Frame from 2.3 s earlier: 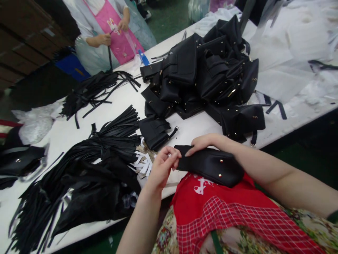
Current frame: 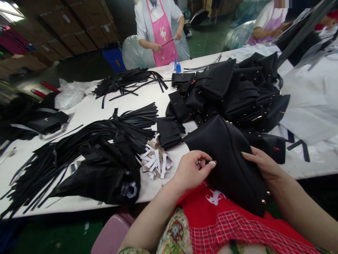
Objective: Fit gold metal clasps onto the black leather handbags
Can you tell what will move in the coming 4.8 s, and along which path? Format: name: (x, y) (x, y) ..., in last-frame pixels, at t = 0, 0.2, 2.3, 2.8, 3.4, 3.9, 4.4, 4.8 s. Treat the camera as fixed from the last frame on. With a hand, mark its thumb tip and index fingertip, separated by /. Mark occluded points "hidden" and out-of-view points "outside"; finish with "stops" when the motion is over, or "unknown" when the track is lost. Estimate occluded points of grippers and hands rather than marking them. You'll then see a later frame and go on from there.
black leather handbag with gold clasp: (230, 164) (229, 164) hidden (264, 154) (291, 195) (305, 202) (300, 204) (288, 204)
left hand: (215, 164)/(212, 164) (212, 166)/(211, 167) (197, 149)/(200, 155) (207, 148)/(202, 144) (229, 188)/(237, 188) (227, 190)/(229, 191) (210, 174)/(215, 168) (201, 160)/(206, 155)

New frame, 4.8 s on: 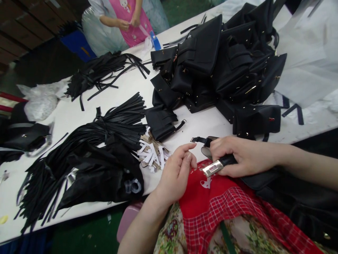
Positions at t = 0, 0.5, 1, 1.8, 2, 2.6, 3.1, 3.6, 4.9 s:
black leather handbag with gold clasp: (290, 194) (285, 201) (289, 200) (291, 204) (296, 207) (296, 205) (301, 206) (294, 205) (262, 186)
left hand: (191, 155)/(197, 147) (197, 180)/(206, 170) (200, 180)/(206, 171) (203, 187)/(211, 178) (204, 190)/(210, 176) (204, 178)/(208, 170) (202, 182)/(209, 169) (205, 181)/(209, 169) (201, 155)/(197, 166)
right hand: (219, 173)/(221, 173) (219, 178)/(223, 176) (221, 174)/(220, 173) (223, 181)/(223, 181) (224, 179)/(222, 179) (223, 172)/(220, 173) (221, 171)/(220, 172) (219, 168)/(220, 169) (210, 161)/(217, 162)

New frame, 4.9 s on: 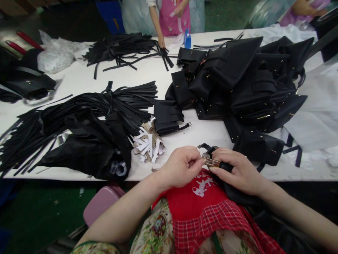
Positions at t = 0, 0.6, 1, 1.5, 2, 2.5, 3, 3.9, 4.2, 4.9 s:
black leather handbag with gold clasp: (259, 210) (260, 199) (265, 203) (248, 199) (250, 197) (248, 194) (228, 187) (269, 214) (264, 203) (273, 196)
left hand: (203, 161)/(196, 170) (204, 155)/(199, 164) (197, 143)/(196, 151) (197, 144)/(198, 149) (200, 142)/(202, 143) (200, 139)/(199, 141) (200, 151)/(197, 155) (193, 147)/(192, 149) (173, 139)/(174, 142) unknown
right hand: (211, 169)/(216, 172) (207, 157)/(209, 161) (205, 148)/(208, 152) (206, 150)/(208, 153) (209, 148)/(210, 152) (207, 146)/(209, 151) (203, 158)/(205, 160) (215, 156)/(214, 153) (214, 158)/(212, 156) (219, 147)/(217, 146)

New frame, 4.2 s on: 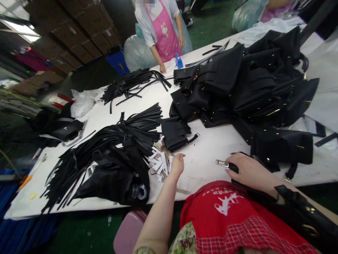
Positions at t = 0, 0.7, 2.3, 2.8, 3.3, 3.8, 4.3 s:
black leather handbag with gold clasp: (298, 215) (312, 214) (221, 171) (220, 147) (281, 30) (261, 59) (261, 59)
right hand: (228, 168)/(226, 166) (230, 155)/(229, 154) (240, 161)/(230, 163) (236, 151)/(235, 153) (288, 38)/(288, 41) (244, 85)/(247, 71) (222, 156)/(222, 157)

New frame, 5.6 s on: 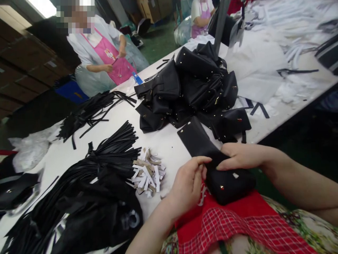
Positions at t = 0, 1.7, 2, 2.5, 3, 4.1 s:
black leather handbag with gold clasp: (219, 166) (223, 171) (235, 174) (227, 182) (232, 182) (227, 177)
left hand: (201, 164)/(210, 160) (177, 153)/(183, 152) (185, 153)/(192, 153) (177, 161)/(179, 160) (188, 173)/(188, 175) (185, 185)/(185, 179)
right hand: (217, 169)/(230, 170) (227, 159)/(238, 159) (202, 174)/(189, 154) (200, 173)/(188, 158) (201, 173)/(188, 160) (201, 168)/(189, 156)

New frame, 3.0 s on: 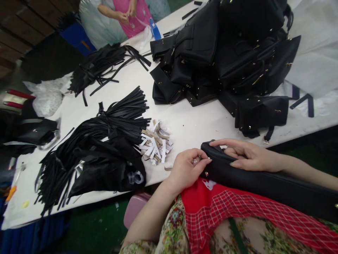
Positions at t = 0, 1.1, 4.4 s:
black leather handbag with gold clasp: (267, 183) (258, 177) (248, 142)
left hand: (209, 160)/(207, 161) (201, 170)/(202, 164) (190, 130)/(198, 138)
right hand: (229, 165)/(210, 145) (228, 159)/(211, 141) (278, 134)/(256, 127)

